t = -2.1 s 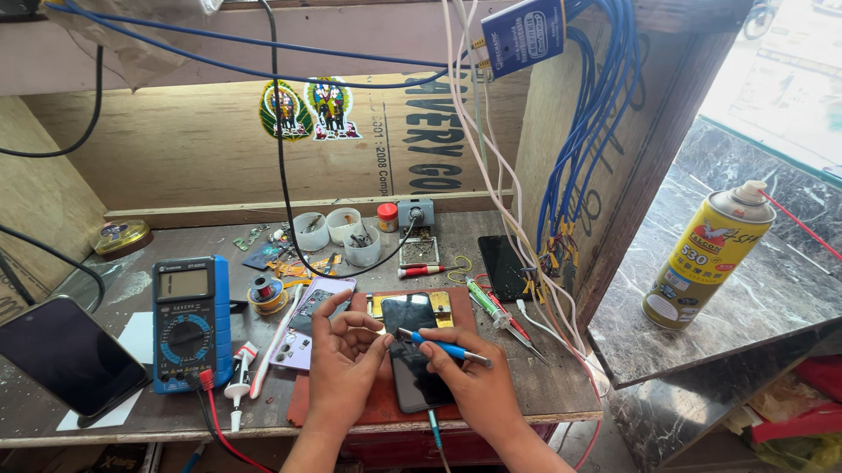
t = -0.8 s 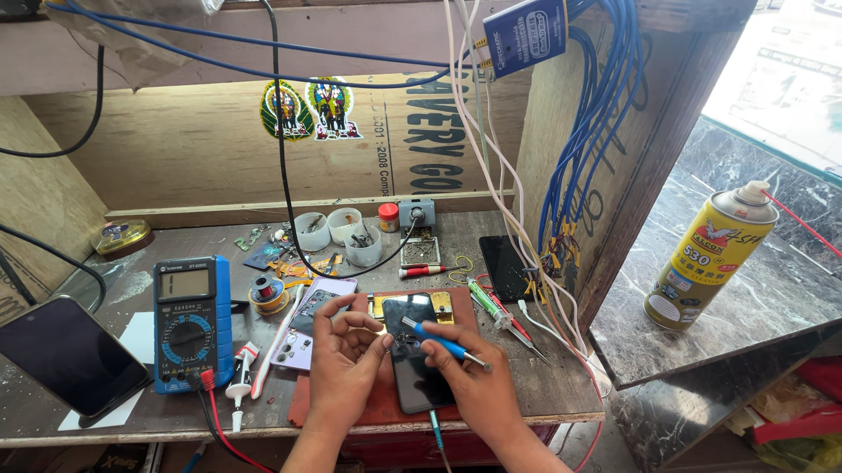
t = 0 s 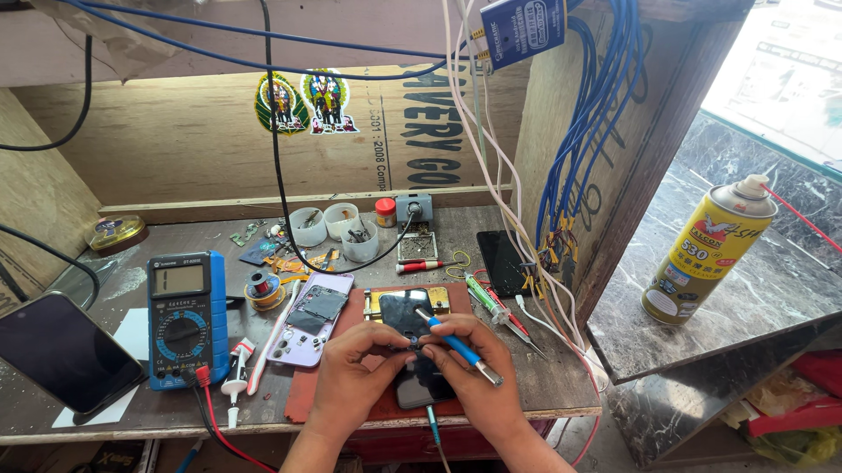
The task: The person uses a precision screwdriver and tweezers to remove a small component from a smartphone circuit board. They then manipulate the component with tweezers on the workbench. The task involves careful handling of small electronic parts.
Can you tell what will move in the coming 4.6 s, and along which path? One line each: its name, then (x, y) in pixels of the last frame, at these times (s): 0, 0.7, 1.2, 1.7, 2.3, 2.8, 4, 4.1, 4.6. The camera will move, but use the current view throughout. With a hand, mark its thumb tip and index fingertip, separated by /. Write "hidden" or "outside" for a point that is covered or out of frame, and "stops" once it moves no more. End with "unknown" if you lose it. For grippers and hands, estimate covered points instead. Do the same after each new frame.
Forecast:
blue precision screwdriver: (458, 347) (486, 323) (509, 319) (493, 327) (499, 336) (504, 344) stops
silver metal tweezers: (517, 330) (517, 330) (517, 330) (517, 330) (517, 330) (519, 326) (543, 439) (543, 457) (483, 350)
small dark circuit board piece: (410, 342) (402, 342) (406, 338) (405, 337) (395, 327) (398, 336) (404, 331) stops
left hand: (409, 360)/(402, 343) (404, 349)/(398, 340) (406, 348)/(400, 342) (403, 340)/(394, 334) (395, 336)/(387, 329) (400, 341)/(392, 335) (402, 339)/(393, 334) stops
right hand: (431, 354)/(435, 333) (468, 323)/(461, 309) (500, 337)/(507, 312) (498, 339)/(504, 310) (421, 325)/(431, 323) (523, 319)/(518, 299) outside/(525, 463) outside (440, 333)/(434, 327)

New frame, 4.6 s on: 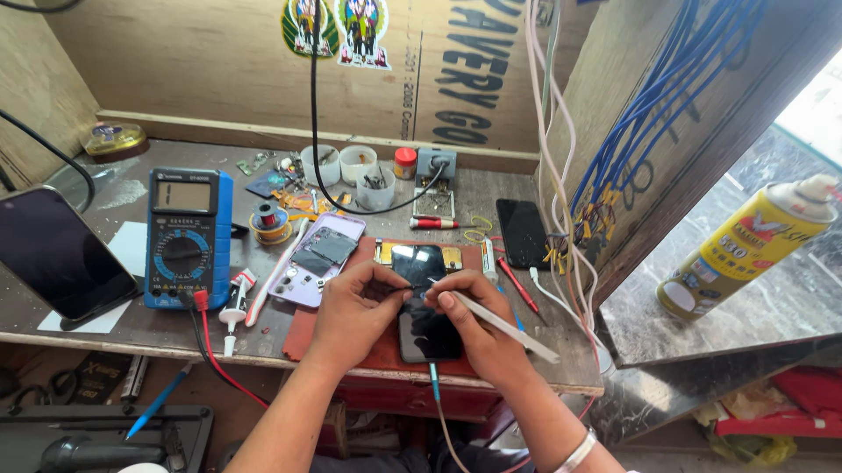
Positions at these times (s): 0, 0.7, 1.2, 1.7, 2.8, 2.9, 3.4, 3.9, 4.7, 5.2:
small dark circuit board piece: (410, 289) (405, 281) (407, 285) (407, 286) (405, 287) (405, 287) (407, 288) (406, 289) (369, 279) (373, 275)
left hand: (408, 294)/(402, 288) (409, 292)/(409, 278) (409, 295)/(410, 281) (410, 296)/(409, 284) (409, 296)/(406, 287) (409, 296)/(406, 287) (409, 298)/(407, 289) (410, 298)/(406, 288) (368, 277)/(371, 273) (372, 276)/(377, 271)

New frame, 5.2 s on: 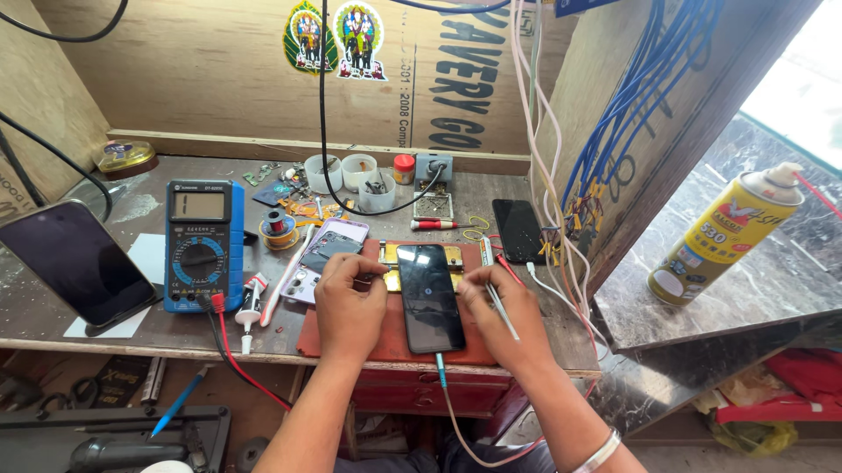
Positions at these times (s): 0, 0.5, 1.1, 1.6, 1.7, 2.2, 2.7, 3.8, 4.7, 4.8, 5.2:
silver metal tweezers: (500, 307) (480, 299) (511, 298) (583, 285) (584, 290) (567, 295) (561, 301) (511, 327) (482, 313) (486, 312) (462, 323)
black smartphone with teal charging plug: (429, 298) (431, 299) (434, 291) (512, 271) (516, 276) (505, 282) stops
small dark circuit board piece: (378, 275) (399, 285) (394, 279) (392, 280) (393, 281) (390, 285) (390, 285) (394, 292) (419, 290) (404, 307) (398, 306)
left hand: (377, 276)/(381, 271) (399, 287)/(402, 283) (394, 280)/(396, 277) (392, 280)/(394, 277) (392, 280)/(394, 277) (391, 280)/(393, 278) (389, 284)/(391, 282) (395, 295)/(393, 289) (415, 303)/(416, 293) (411, 307)/(409, 298) (394, 310)/(393, 287)
right hand: (465, 285)/(468, 282) (443, 296)/(467, 284) (454, 286)/(478, 274) (527, 264)/(550, 257) (530, 269)/(553, 262) (523, 275)/(542, 271) (520, 285)/(540, 274) (492, 303)/(486, 287) (437, 295)/(438, 287) (436, 297)/(437, 290) (419, 311)/(424, 304)

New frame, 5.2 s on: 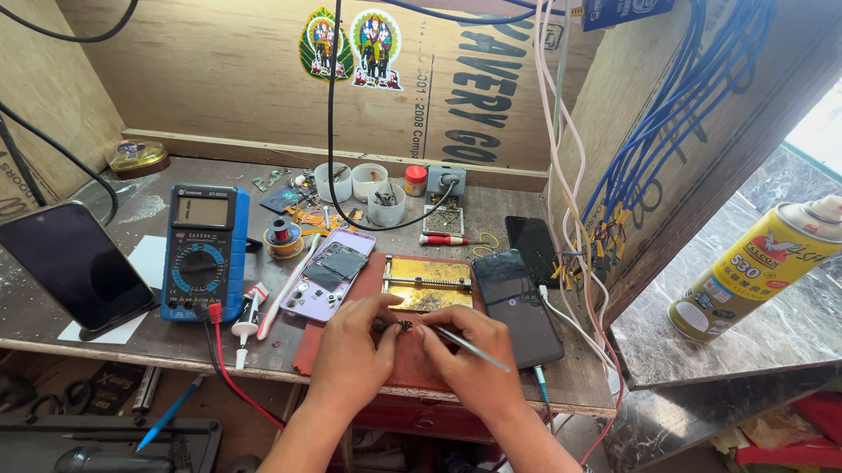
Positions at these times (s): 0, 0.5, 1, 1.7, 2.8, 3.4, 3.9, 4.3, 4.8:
silver metal tweezers: (468, 347) (467, 347) (473, 350) (479, 357) (475, 355) (474, 357) (476, 352) (479, 335) (493, 348)
left hand: (398, 328)/(397, 304) (395, 330)/(397, 298) (399, 334)/(401, 296) (400, 335)/(397, 291) (397, 339)/(396, 318) (398, 342)/(395, 333) (403, 342)/(399, 331) (402, 345)/(400, 332) (396, 333)/(392, 321)
right hand: (423, 331)/(429, 324) (425, 336)/(431, 332) (427, 338)/(434, 335) (429, 339)/(436, 336) (429, 342)/(437, 343) (428, 342)/(438, 342) (427, 339)/(440, 343) (429, 334)/(440, 341) (440, 329)/(449, 334)

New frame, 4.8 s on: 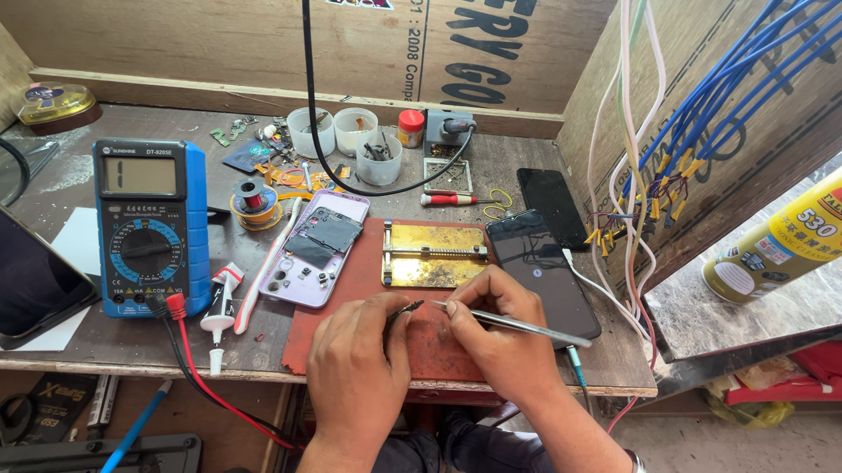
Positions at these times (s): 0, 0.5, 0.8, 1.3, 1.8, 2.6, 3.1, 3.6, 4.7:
silver metal tweezers: (514, 325) (521, 330) (517, 325) (496, 337) (493, 342) (493, 338) (490, 342) (484, 349) (502, 338)
left hand: (404, 314)/(398, 301) (405, 315)/(403, 304) (399, 319)/(398, 290) (401, 325)/(399, 292) (400, 322)/(399, 300) (399, 327)/(391, 324) (399, 330)/(389, 325) (401, 332)/(390, 337) (391, 341)/(386, 342)
right hand: (453, 306)/(463, 311) (488, 294)/(463, 293) (494, 279)/(457, 307) (450, 313)/(444, 299) (439, 326)/(439, 310) (433, 327)/(438, 316) (432, 330)/(436, 318) (429, 330)/(436, 321) (445, 323)/(445, 314)

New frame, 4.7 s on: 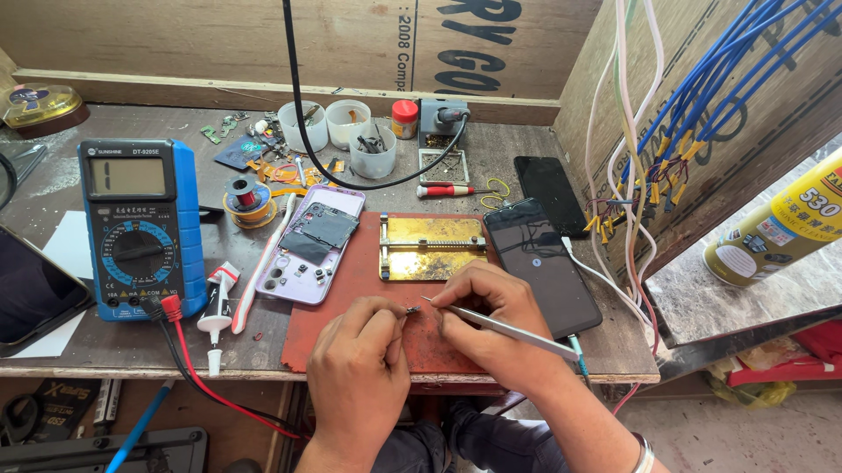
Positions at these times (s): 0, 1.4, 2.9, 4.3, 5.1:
silver metal tweezers: (503, 328) (489, 332) (483, 335) (486, 344) (488, 341)
left hand: (391, 335)/(386, 337) (388, 324)/(387, 326) (391, 319)/(390, 319) (402, 319)/(389, 333) (403, 319)/(390, 332)

